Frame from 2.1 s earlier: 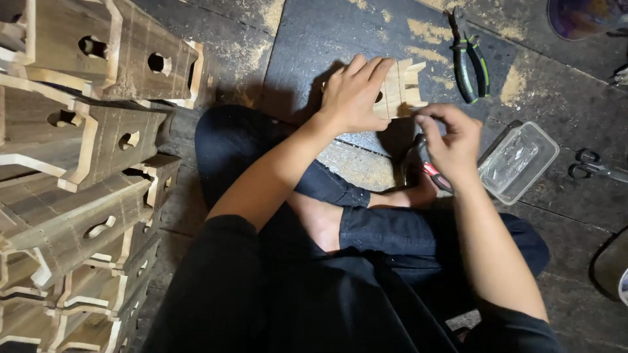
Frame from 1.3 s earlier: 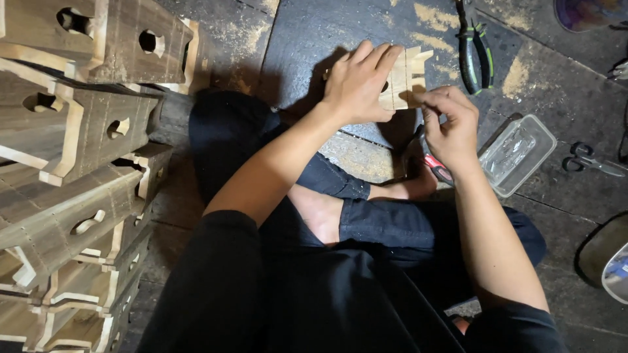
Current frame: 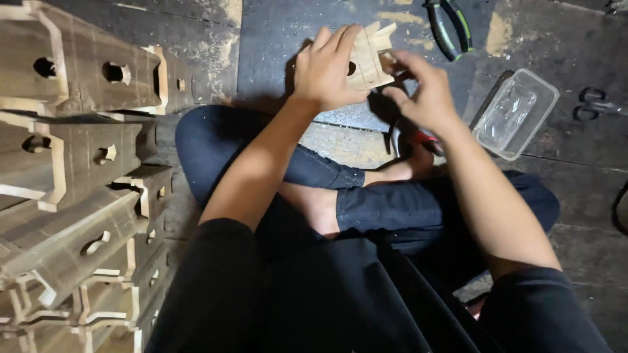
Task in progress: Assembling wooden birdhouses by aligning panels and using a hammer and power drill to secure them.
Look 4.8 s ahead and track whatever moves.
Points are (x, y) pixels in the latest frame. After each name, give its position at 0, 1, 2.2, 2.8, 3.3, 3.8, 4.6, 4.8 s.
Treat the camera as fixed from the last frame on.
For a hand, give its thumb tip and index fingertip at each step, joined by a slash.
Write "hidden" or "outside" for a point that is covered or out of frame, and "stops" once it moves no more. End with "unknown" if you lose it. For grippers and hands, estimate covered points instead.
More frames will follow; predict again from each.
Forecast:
wooden birdhouse body with cut-out holes: (359, 61) (355, 60) (354, 57) (342, 50) (348, 44) (343, 42) stops
claw hammer with red and black handle: (418, 136) (418, 136) (418, 136) (418, 136) (418, 136) (418, 136) (406, 122) (409, 132)
left hand: (371, 91)/(359, 28) (367, 89)/(356, 28) (372, 94)/(357, 22) (344, 84)/(300, 55) (365, 64)/(287, 46) (350, 101)/(319, 51) (311, 61)/(307, 48) (306, 64)/(306, 48)
right hand: (384, 91)/(389, 53) (379, 85)/(381, 75) (379, 80)/(378, 74) (383, 74)/(380, 67) (383, 78)/(390, 71) (368, 100)/(363, 94) (394, 151)/(414, 119) (410, 153)/(415, 122)

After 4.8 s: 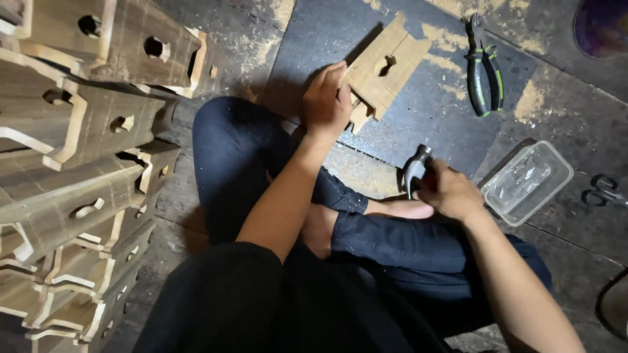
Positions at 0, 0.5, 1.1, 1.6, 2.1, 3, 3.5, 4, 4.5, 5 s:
wooden birdhouse body with cut-out holes: (383, 71) (380, 66) (381, 64) (366, 71) (371, 71) (374, 58) (372, 71) (369, 74) (387, 70) (381, 80)
claw hammer with red and black handle: (423, 174) (412, 115) (372, 73) (354, 76) (366, 76) (337, 88) (363, 82) (418, 105) (487, 134) (492, 84)
left hand: (339, 82)/(344, 67) (340, 81)/(343, 69) (341, 82)/(341, 72) (335, 83)/(335, 82) (339, 77)/(339, 82) (341, 78)/(343, 65) (340, 84)/(342, 79) (340, 94)/(340, 78) (387, 100)/(380, 46) (386, 113)/(384, 54)
right hand: (418, 194)/(430, 164) (404, 137)/(415, 106) (381, 97)/(379, 86) (389, 95)/(383, 100) (391, 90)/(385, 84) (371, 93)/(367, 85) (404, 95)/(402, 82) (417, 118)/(414, 105) (454, 155)/(473, 135) (446, 125)/(451, 108)

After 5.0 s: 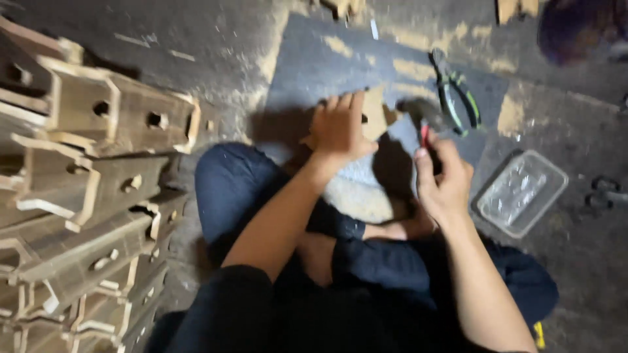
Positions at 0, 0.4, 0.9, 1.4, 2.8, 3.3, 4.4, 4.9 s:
wooden birdhouse body with cut-out holes: (363, 118) (364, 120) (353, 126) (355, 122) (366, 140) (365, 143) (365, 143) (363, 149)
claw hammer with red and black handle: (426, 134) (414, 151) (441, 166) hidden (417, 180) stops
left hand: (372, 145)/(362, 96) (370, 139)/(366, 96) (325, 149)/(303, 93) (351, 177)/(327, 106) (347, 133)/(340, 130) (346, 158)/(344, 112) (347, 158)/(354, 130) (339, 173)/(346, 142)
right hand: (423, 155)/(425, 140) (408, 160)/(409, 152) (435, 182)/(446, 165) (388, 132)/(425, 104) (397, 156)/(407, 141) (513, 194)/(514, 190) (498, 204)/(495, 202) (526, 176)/(530, 170)

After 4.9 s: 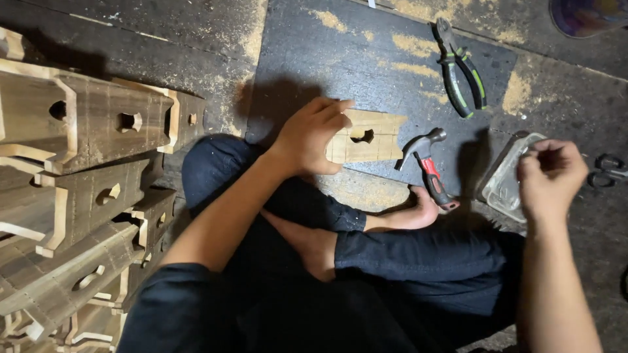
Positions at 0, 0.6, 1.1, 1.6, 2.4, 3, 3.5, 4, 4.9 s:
claw hammer with red and black handle: (428, 167) (428, 167) (428, 167) (428, 167) hidden hidden hidden (428, 162) (397, 144)
small nail: (531, 150) (388, 135) (372, 114) (376, 113) (373, 115) (372, 116) (368, 116) hidden hidden
left hand: (337, 163)/(343, 130) (337, 138)/(323, 110) (336, 132)/(322, 110) (338, 131)/(328, 106) (339, 132)/(327, 105) (338, 131)/(326, 105) (342, 132)/(331, 108) (336, 127)/(328, 105) (335, 128)/(326, 102)
right hand: (533, 155)/(537, 150) (393, 129)/(394, 127) (374, 111)/(375, 113) (380, 113)/(371, 108) (378, 114)/(370, 114) (376, 112)/(377, 117) (371, 113)/(369, 117) (442, 159)/(454, 146) (402, 167)/(400, 148)

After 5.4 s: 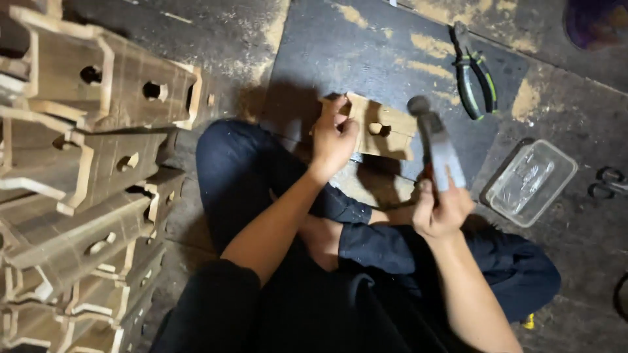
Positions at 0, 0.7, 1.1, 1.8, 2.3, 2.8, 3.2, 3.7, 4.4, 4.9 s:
wooden birdhouse body with cut-out holes: (378, 128) (374, 125) (378, 130) (378, 132) (357, 140) (356, 125) (354, 127) (357, 124) (356, 161) (372, 169)
claw hammer with red and black handle: (439, 167) (404, 143) (439, 161) (483, 188) (405, 132) (427, 120) (409, 112) (397, 113) (493, 143) (479, 167)
left hand: (352, 122)/(343, 100) (353, 118)/(345, 95) (355, 124)/(345, 101) (346, 163)/(376, 99) (343, 142)/(363, 118) (344, 115)/(350, 95) (341, 113)/(340, 101) (340, 110)/(342, 102) (325, 158)/(337, 134) (345, 194)/(360, 170)
right hand: (427, 185)/(430, 171) (409, 160)/(407, 149) (439, 189)/(438, 176) (451, 207)/(488, 191) (410, 148)/(408, 137) (423, 132)/(424, 118) (418, 124)/(407, 116) (406, 128)/(397, 118) (476, 166)/(503, 143) (462, 184)/(485, 158)

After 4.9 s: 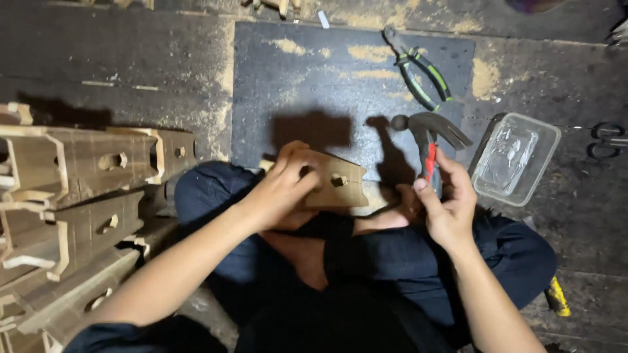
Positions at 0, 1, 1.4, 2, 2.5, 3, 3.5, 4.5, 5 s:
wooden birdhouse body with cut-out holes: (329, 180) (334, 126) (330, 123) (337, 125) (340, 123) (342, 121) (340, 147) (380, 220) (384, 246)
claw hammer with red and black handle: (431, 157) (358, 120) (353, 115) (356, 122) (374, 117) (442, 138) (406, 183) hidden hidden
narrow notched wooden panel: hidden hidden hidden hidden hidden (290, 144) (297, 158) (220, 154) (220, 154)
left hand: (311, 209)/(314, 185) (336, 157)/(319, 101) (332, 154)/(317, 95) (332, 158)/(318, 101) (332, 159)/(321, 103) (315, 158)/(291, 116) (316, 159)/(318, 118) (360, 207)/(356, 190) (359, 265)/(341, 218)
right hand: (418, 177)/(434, 147) (363, 146)/(362, 125) (357, 136)/(358, 112) (357, 144)/(360, 123) (374, 144)/(379, 121) (436, 159)/(448, 135) (375, 165)/(331, 112) (389, 261)/(437, 206) (387, 276)/(459, 264)

